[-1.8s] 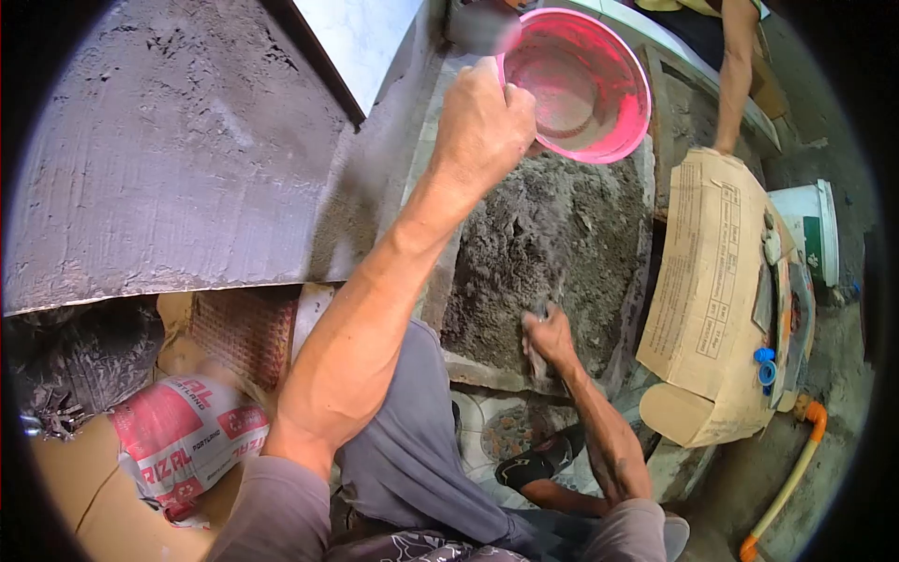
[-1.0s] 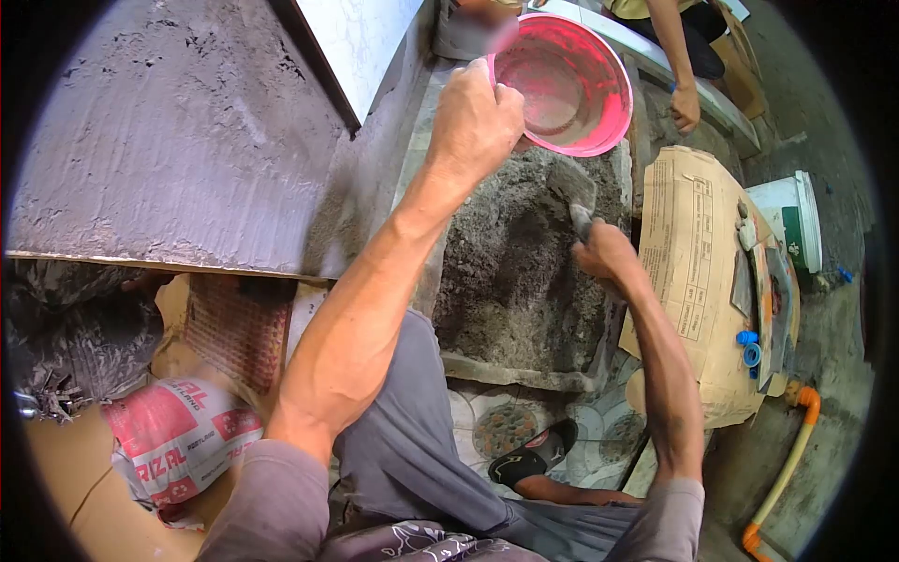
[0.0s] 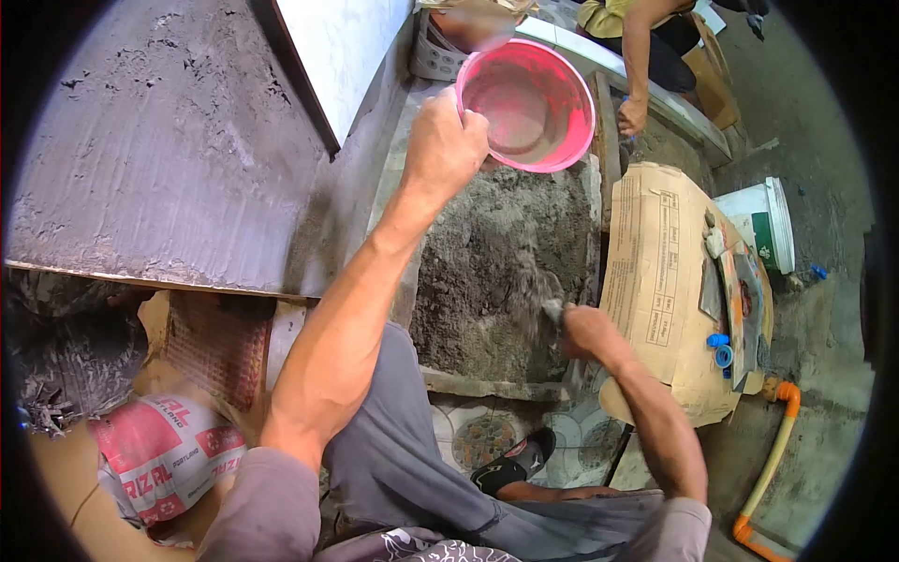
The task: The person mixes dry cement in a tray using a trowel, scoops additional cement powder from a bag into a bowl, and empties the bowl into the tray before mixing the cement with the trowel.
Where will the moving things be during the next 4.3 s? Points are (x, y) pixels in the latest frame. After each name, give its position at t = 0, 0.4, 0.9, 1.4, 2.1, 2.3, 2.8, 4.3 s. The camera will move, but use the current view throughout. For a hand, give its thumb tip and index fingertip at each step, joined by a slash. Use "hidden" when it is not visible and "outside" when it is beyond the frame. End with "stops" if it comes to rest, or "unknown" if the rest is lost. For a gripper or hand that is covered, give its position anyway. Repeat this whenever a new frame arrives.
pink plastic bowl: (525, 105) (501, 106) (531, 113) (554, 119) (533, 103) (533, 113) (535, 121) (541, 119)
metal trowel: (553, 306) (513, 203) (564, 360) (500, 328) (558, 323) (520, 347) (494, 333) (540, 260)
left hand: (471, 114)/(471, 112) (448, 115)/(446, 113) (486, 118)/(485, 119) (508, 123)/(506, 121) (476, 105)/(470, 102) (477, 113)/(470, 118) (484, 122)/(477, 126) (490, 120)/(484, 117)
right hand: (571, 325)/(574, 320) (524, 231)/(520, 218) (568, 401)/(582, 381) (485, 343)/(500, 344) (560, 338)/(567, 353) (541, 361)/(541, 382) (515, 338)/(528, 326) (542, 271)/(532, 301)

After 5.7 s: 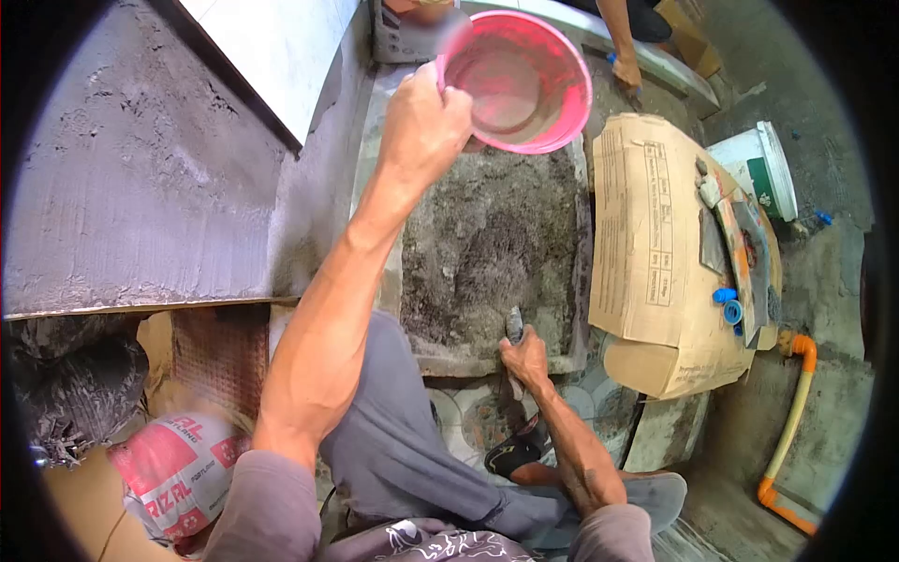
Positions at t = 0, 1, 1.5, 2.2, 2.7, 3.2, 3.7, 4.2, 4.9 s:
pink plastic bowl: (514, 81) (489, 73) (486, 68) (476, 73) (479, 78) (457, 77) (457, 76) (472, 75) (459, 73)
metal trowel: (514, 319) (542, 213) (538, 309) (506, 307) (519, 238) (536, 221) (532, 194) (536, 183) (508, 217)
left hand: (457, 87)/(458, 81) (435, 87)/(436, 82) (431, 81)/(436, 77) (419, 88)/(422, 82) (422, 91)/(425, 87) (399, 91)/(403, 85) (403, 89)/(407, 83) (419, 88)/(422, 83) (405, 85)/(411, 81)
right hand: (505, 341)/(523, 335) (553, 236)/(558, 227) (560, 327)/(560, 316) (530, 329)/(530, 318) (528, 265)/(535, 260) (536, 232)/(537, 246) (524, 210)/(536, 207) (545, 212)/(542, 205) (504, 248)/(515, 235)

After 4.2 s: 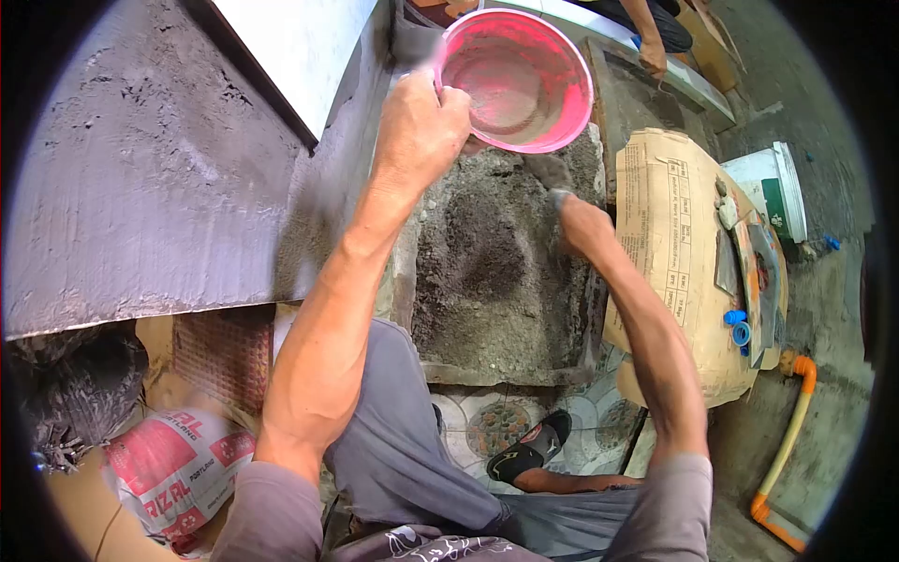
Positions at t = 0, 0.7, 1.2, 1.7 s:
metal trowel: (558, 194) (528, 226) (487, 214) (539, 289)
left hand: (456, 90)/(458, 85) (442, 87)/(446, 82) (468, 97)/(476, 90) (459, 88)/(465, 85)
right hand: (566, 224)/(563, 216) (523, 258)/(533, 245) (475, 240)/(494, 233) (555, 325)/(559, 304)

